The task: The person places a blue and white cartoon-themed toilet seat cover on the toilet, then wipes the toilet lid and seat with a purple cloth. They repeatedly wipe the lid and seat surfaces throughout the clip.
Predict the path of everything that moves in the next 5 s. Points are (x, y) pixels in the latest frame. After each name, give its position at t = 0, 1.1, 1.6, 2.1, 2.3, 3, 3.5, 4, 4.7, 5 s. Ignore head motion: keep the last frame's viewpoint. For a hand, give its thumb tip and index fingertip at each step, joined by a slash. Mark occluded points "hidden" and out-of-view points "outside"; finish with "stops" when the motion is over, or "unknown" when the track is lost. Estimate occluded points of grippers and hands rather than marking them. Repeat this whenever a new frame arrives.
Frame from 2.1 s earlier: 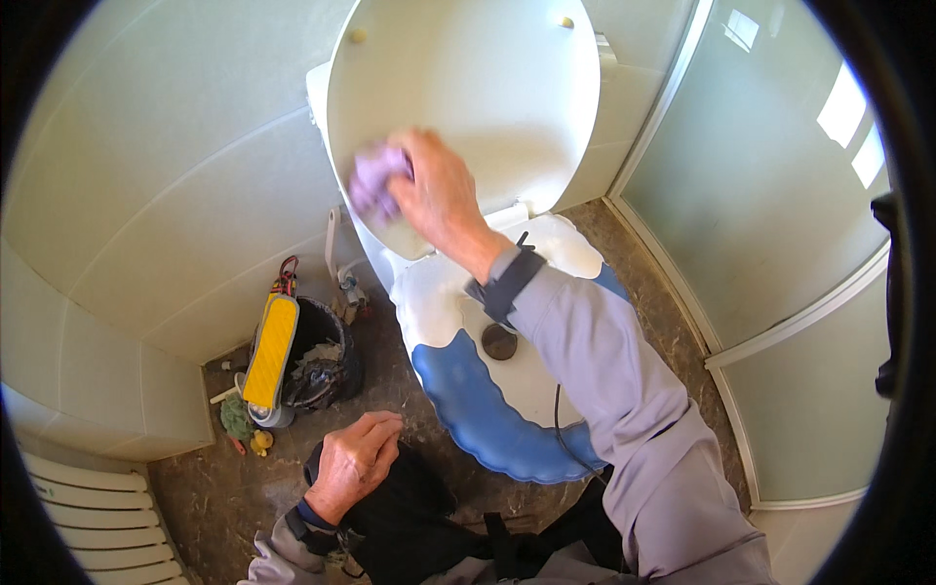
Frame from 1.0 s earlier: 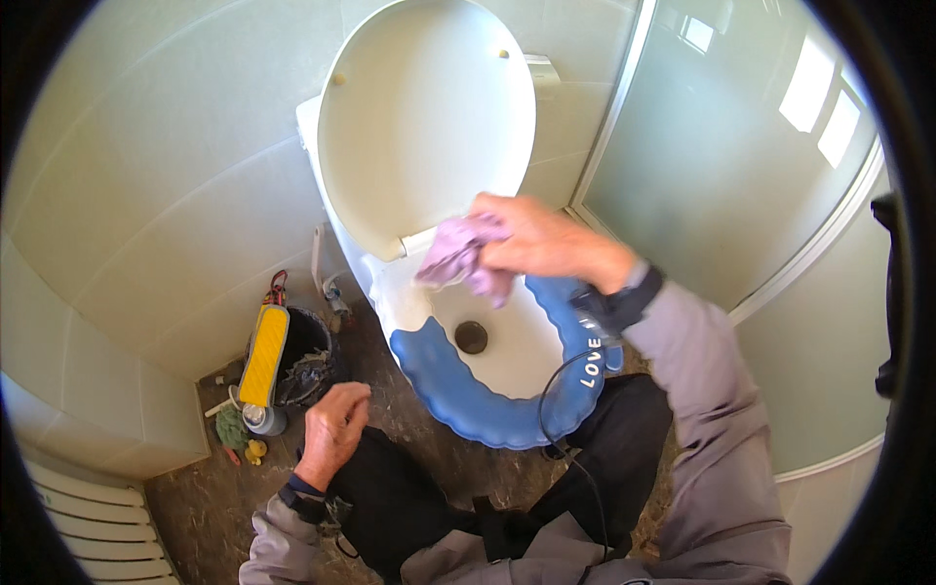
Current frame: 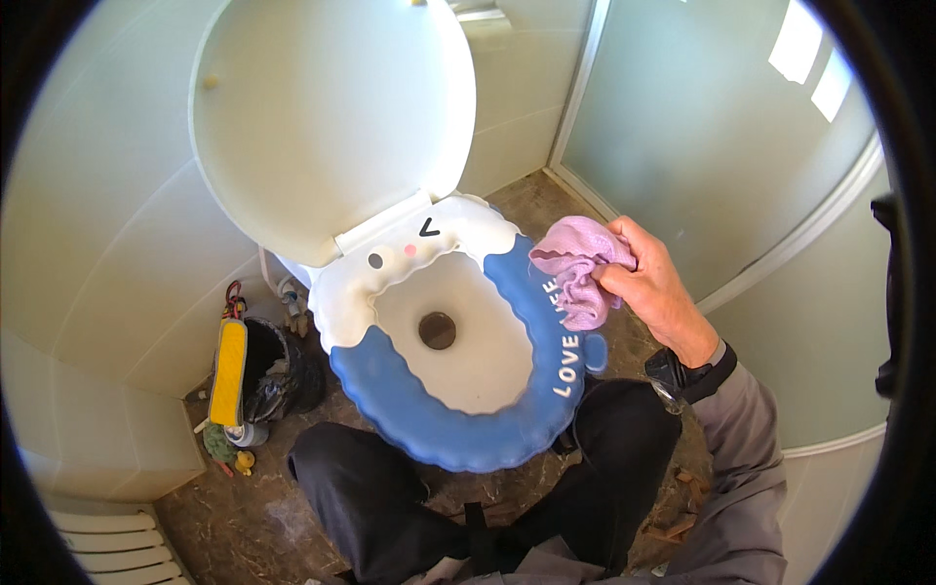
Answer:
purple cloth: (581, 268) (487, 243) (420, 295) (409, 233) (309, 229) (245, 117) (239, 88) (243, 89) (246, 74) (265, 21)
left hand: (425, 468)/(423, 457) (384, 521)/(385, 511) (234, 502)/(216, 461) (403, 267)/(374, 209) (302, 229)/(285, 192) (226, 111)/(214, 107) (212, 82)/(211, 97) (218, 87)/(215, 87) (215, 77)/(217, 76) (249, 27)/(243, 10)
right hand: (598, 271)/(591, 250) (507, 246)/(497, 227) (450, 293)/(430, 265) (458, 250)/(419, 239) (570, 187)/(534, 162) (568, 168)/(555, 165) (561, 189)/(549, 189) (551, 202)/(541, 200) (545, 215)/(537, 220) (541, 225)/(532, 227)

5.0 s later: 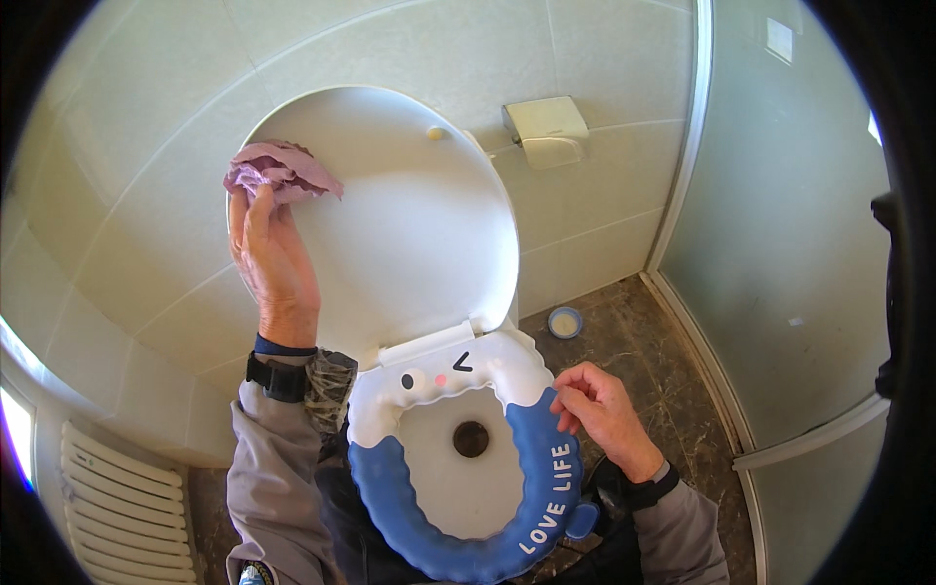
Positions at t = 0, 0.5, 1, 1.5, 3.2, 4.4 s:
purple cloth: (281, 171) (336, 124) (426, 127) (345, 147) (505, 295) (509, 364)
left hand: (262, 185)/(261, 156) (350, 141)/(334, 110) (435, 163)/(427, 140) (344, 153)/(327, 121) (496, 293)/(506, 283) (288, 435)/(282, 401)
right hand: (563, 392)/(556, 389) (549, 394)/(544, 392) (545, 393)/(540, 390) (544, 403)/(540, 398) (540, 401)/(537, 398) (512, 363)/(515, 335)

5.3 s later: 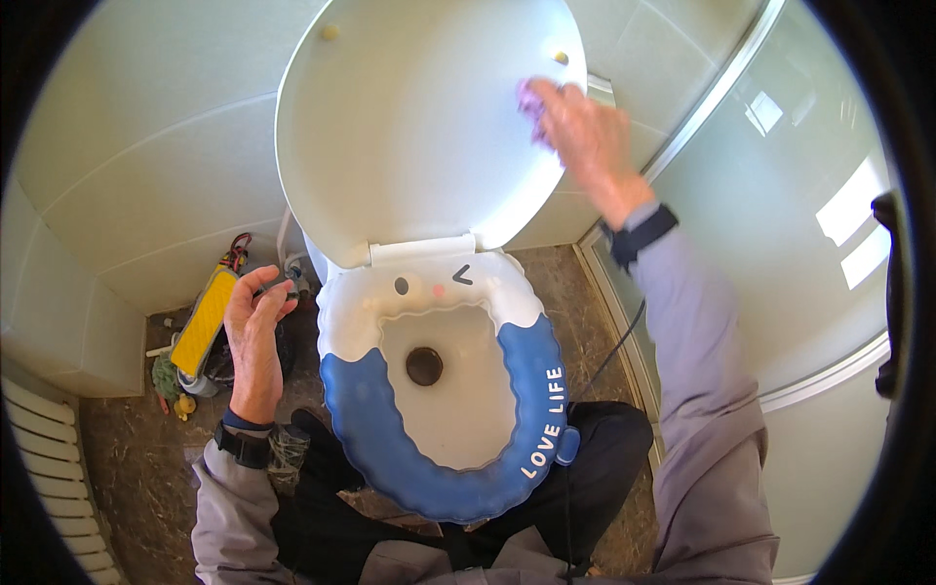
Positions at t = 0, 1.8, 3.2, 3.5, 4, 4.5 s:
purple cloth: (535, 111) (872, 240) (485, 126) (470, 185) (440, 99) (379, 22)
left hand: (274, 285)/(275, 269) (293, 270)/(296, 258) (311, 280)/(314, 271) stops
right hand: (532, 127)/(527, 113) (859, 171)/(849, 147) (489, 141)/(481, 134) (483, 176)/(477, 175) (419, 129)/(406, 120) (391, 33)/(389, 17)

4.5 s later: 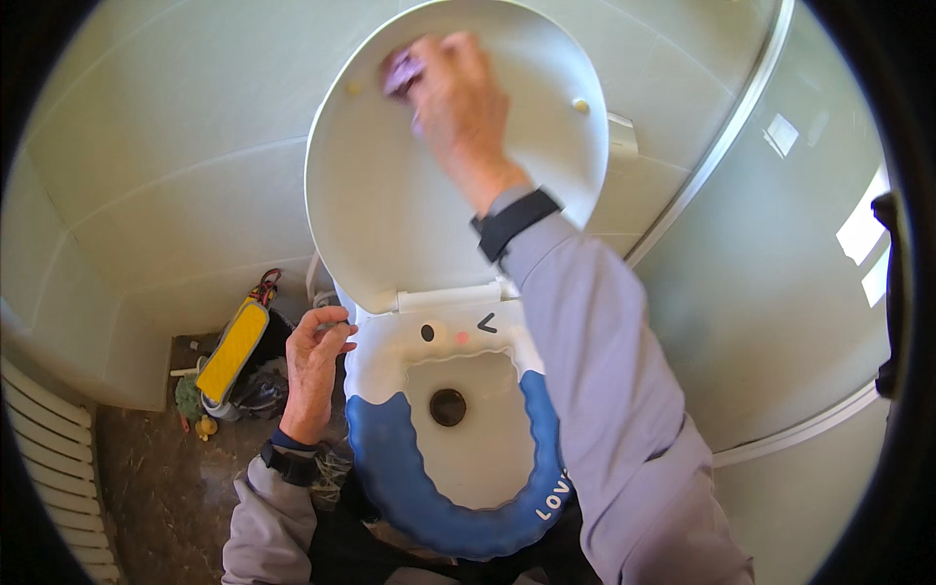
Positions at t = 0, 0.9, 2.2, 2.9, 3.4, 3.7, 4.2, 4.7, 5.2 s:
purple cloth: (405, 73) (351, 281) (425, 215) (349, 255) (326, 319) (351, 322) (364, 307) (444, 206) (449, 263)
left hand: (341, 325)/(345, 314) (335, 320)/(340, 311) (337, 319)/(341, 310) (345, 319)/(350, 308) (340, 316)/(341, 296) (341, 315)/(357, 299) (363, 313)/(375, 298) (353, 319)/(363, 313) (347, 317)/(359, 315)
right hand: (417, 85)/(415, 69) (358, 269)/(351, 264) (442, 213)/(437, 206) (364, 256)/(357, 250) (336, 343)/(320, 296) (353, 332)/(346, 293) (381, 310)/(369, 287) (462, 225)/(455, 209) (454, 254)/(453, 249)

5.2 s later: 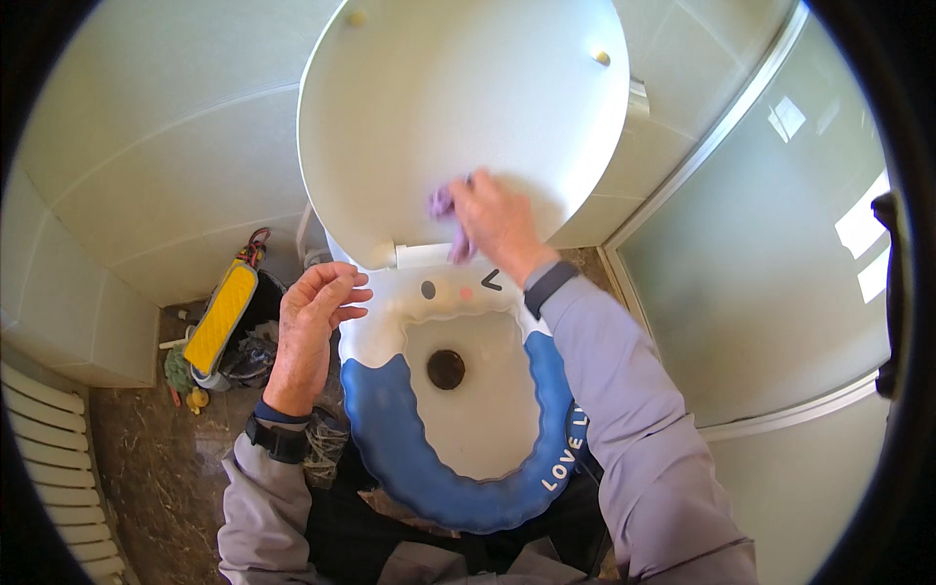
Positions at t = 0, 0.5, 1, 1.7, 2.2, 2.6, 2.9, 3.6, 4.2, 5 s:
purple cloth: (450, 215) (474, 237) (497, 272) (481, 274) (450, 246) (409, 265) (372, 267) (402, 247) (363, 262) (399, 320)
left hand: (341, 272)/(354, 270) (342, 278)/(352, 276) (320, 285)/(333, 283) (322, 285)/(335, 282) (321, 284)/(334, 280) (314, 280)/(328, 277) (300, 269)/(311, 266) (297, 270)/(307, 264) (294, 268)/(303, 260) (408, 322)/(400, 300)
right hand: (456, 205)/(455, 200) (476, 220)/(478, 212) (488, 228)/(492, 227) (471, 229)/(470, 218) (451, 232)/(454, 221) (406, 237)/(404, 230) (376, 266)/(367, 254) (393, 221)/(396, 215) (367, 271)/(362, 256) (417, 336)/(410, 296)

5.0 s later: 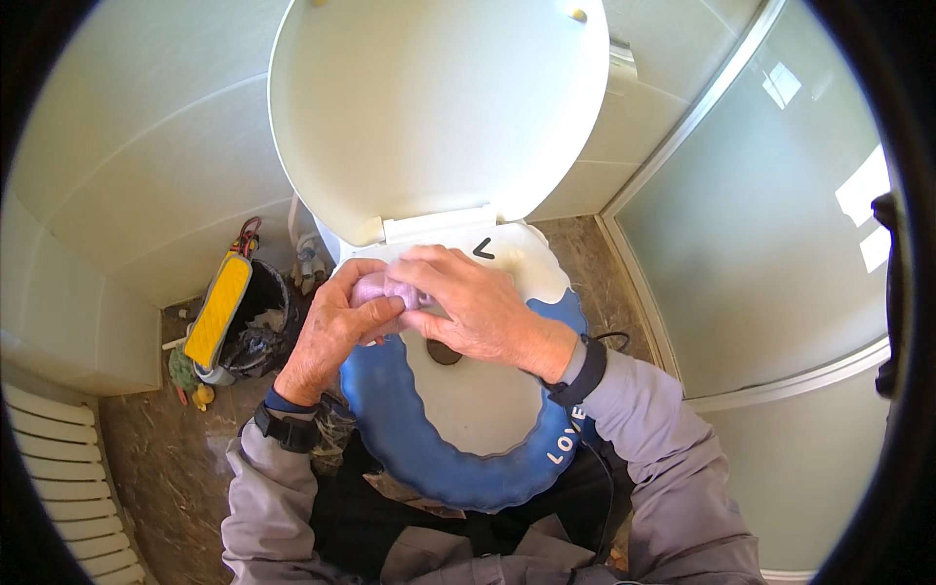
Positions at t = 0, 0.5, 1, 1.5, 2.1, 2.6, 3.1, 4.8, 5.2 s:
purple cloth: (389, 295) (427, 282) (445, 271) (365, 224) (390, 219) (383, 223) hidden (485, 202) (479, 204)
left hand: (398, 297)/(390, 276) (415, 279)/(411, 249) (428, 283)/(425, 269) (310, 256)/(317, 247) (293, 258)/(301, 251) (309, 252)/(320, 246) (300, 255)/(308, 249) stops
right hand: (408, 310)/(397, 270) (451, 306)/(455, 263) (459, 287)/(451, 256) (385, 224)/(384, 227) (416, 214)/(385, 217) (408, 214)/(382, 218) (461, 205)/(447, 206) (487, 184)/(483, 176) (495, 201)/(482, 194)

